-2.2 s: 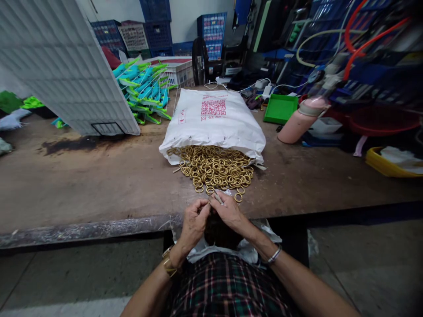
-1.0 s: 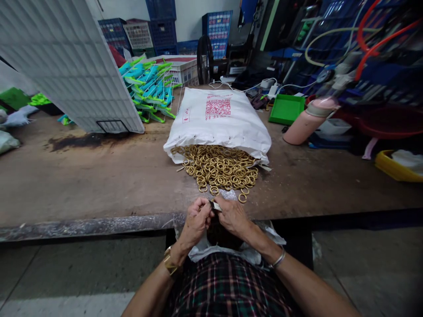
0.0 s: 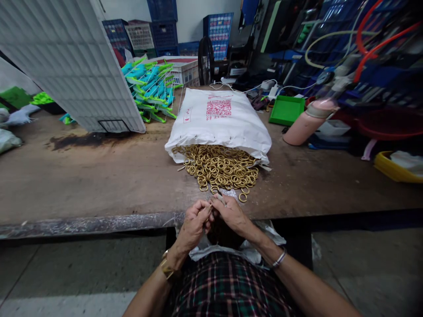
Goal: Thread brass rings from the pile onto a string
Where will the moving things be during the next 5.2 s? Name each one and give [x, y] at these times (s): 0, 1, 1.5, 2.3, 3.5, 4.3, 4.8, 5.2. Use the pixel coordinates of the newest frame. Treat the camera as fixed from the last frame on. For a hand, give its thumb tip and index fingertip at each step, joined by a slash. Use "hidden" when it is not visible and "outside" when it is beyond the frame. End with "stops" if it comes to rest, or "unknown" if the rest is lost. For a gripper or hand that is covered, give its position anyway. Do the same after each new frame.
small metal snips: [220, 199] [217, 208] [229, 204] [242, 200] [230, 199] [223, 199] [226, 198] [228, 202]
brass ring: [211, 206] [211, 207] [221, 215] [206, 216] [205, 221] hidden hidden hidden
brass ring: [243, 197] [243, 197] [243, 197] [245, 195] [223, 202] [214, 203] [215, 204] [218, 204]
left hand: [211, 206]/[210, 212] [209, 204]/[208, 212] [218, 215]/[216, 222] [207, 203]/[208, 210] [211, 201]/[210, 200] [218, 206]/[219, 211] [214, 204]/[215, 210] [214, 204]/[213, 211]
right hand: [211, 198]/[214, 209] [218, 212]/[212, 213] [233, 209]/[228, 205] [249, 204]/[245, 200] [226, 201]/[226, 201] [216, 199]/[220, 206] [217, 199]/[219, 206] [221, 201]/[221, 207]

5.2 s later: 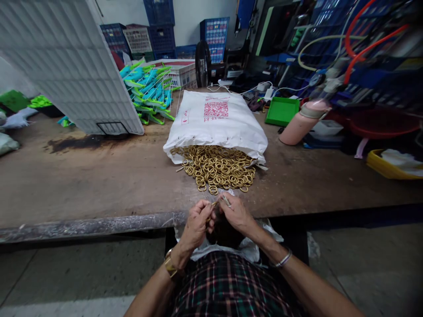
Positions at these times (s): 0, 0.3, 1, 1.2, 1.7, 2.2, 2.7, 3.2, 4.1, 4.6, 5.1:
small metal snips: [226, 201] [220, 208] [223, 200] [223, 192] [217, 188] [221, 197] [221, 195] [221, 194] [217, 205] [218, 190] [220, 193]
brass ring: [215, 203] [214, 206] [222, 213] [205, 219] [200, 216] hidden hidden hidden hidden hidden hidden
brass ring: hidden hidden hidden hidden hidden [211, 197] [210, 201] [211, 200] [210, 205] [200, 213] [198, 214]
left hand: [212, 204]/[211, 211] [211, 203]/[210, 211] [219, 214]/[217, 224] [210, 204]/[210, 213] [204, 204]/[206, 205] [209, 196]/[210, 198] [212, 197]/[212, 203] [211, 197]/[212, 203] [209, 201]/[209, 209] [202, 200]/[204, 208] [202, 202]/[201, 205]
right hand: [219, 200]/[219, 207] [219, 210]/[216, 213] [226, 204]/[221, 202] [223, 193]/[222, 193] [218, 189]/[218, 187] [214, 195]/[213, 198] [213, 195]/[217, 201] [214, 194]/[214, 200] [218, 207]/[214, 209] [217, 191]/[219, 191] [220, 195]/[219, 193]

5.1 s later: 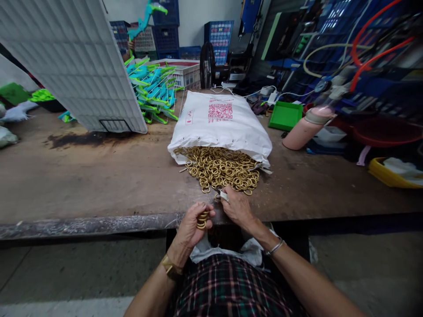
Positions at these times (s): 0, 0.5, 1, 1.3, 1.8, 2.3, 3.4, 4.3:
small metal snips: [223, 195] [224, 202] [226, 201] [227, 201] [232, 201] [224, 209] [219, 189] [237, 201]
brass ring: [217, 198] [217, 204] [220, 206] [223, 208] [227, 207] [226, 208] hidden hidden
left hand: [207, 204]/[206, 207] [215, 202]/[215, 207] [219, 205]/[219, 211] [220, 207]/[218, 213] [223, 207]/[220, 214] [224, 205]/[220, 213] [216, 230]/[216, 228] [225, 213]/[230, 205]
right hand: [224, 197]/[222, 195] [220, 202]/[218, 201] [219, 202]/[223, 210] [220, 203]/[222, 211] [226, 202]/[225, 210] [226, 212]/[221, 215] [222, 191]/[219, 188] [228, 206]/[225, 209]

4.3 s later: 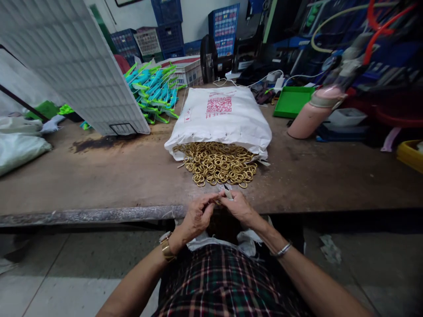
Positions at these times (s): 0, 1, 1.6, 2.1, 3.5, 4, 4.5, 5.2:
small metal snips: [228, 193] [239, 194] [249, 193] [241, 203] [203, 185] [225, 178] [232, 177] [232, 180]
brass ring: [217, 199] [227, 199] [241, 200] [235, 200] [185, 216] [199, 202] hidden hidden
left hand: [214, 204]/[220, 197] [228, 199]/[228, 205] [248, 198]/[243, 207] [236, 199]/[233, 205] [186, 202]/[187, 210] [205, 187]/[204, 195] unknown
right hand: [219, 198]/[217, 201] [230, 194]/[231, 203] [242, 193]/[243, 202] [238, 203]/[236, 209] [206, 186]/[201, 184] [217, 177]/[215, 180] [225, 178]/[221, 176] [224, 180]/[223, 183]

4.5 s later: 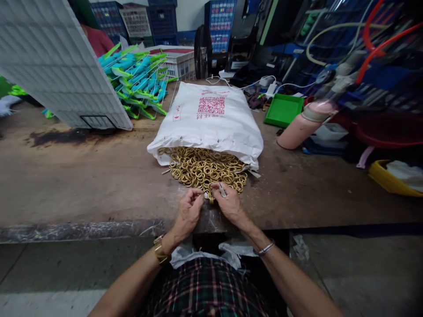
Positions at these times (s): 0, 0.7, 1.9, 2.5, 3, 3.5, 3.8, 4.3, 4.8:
small metal snips: [221, 189] [221, 192] [216, 201] [210, 203] [211, 203] [214, 204] [216, 200] [212, 196] [213, 195]
brass ring: [210, 195] [209, 199] [205, 200] [201, 203] stops
right hand: [214, 190]/[209, 187] [213, 192]/[211, 195] [207, 198]/[206, 202] [204, 203]/[199, 197] [205, 200]/[201, 198] [209, 202]/[205, 199] [208, 198]/[205, 197] [204, 195]/[208, 203] [205, 194]/[206, 201]

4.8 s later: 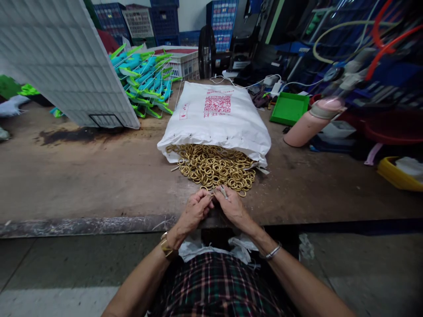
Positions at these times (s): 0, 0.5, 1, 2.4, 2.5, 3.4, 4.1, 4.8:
small metal snips: [223, 191] [216, 199] [218, 194] [215, 195] [214, 196] [216, 192] [221, 188] [212, 202]
left hand: [213, 195]/[211, 202] [212, 194]/[210, 200] [211, 199]/[210, 208] [203, 197]/[200, 203] [203, 196]/[200, 203] [209, 200]/[207, 205] [207, 198]/[205, 204] [206, 199]/[203, 205]
right hand: [216, 189]/[217, 197] [220, 203]/[214, 202] [221, 201]/[216, 199] [206, 195]/[205, 200] [206, 196]/[206, 201] [208, 193]/[211, 200] [213, 189]/[212, 196] [216, 207]/[209, 204]

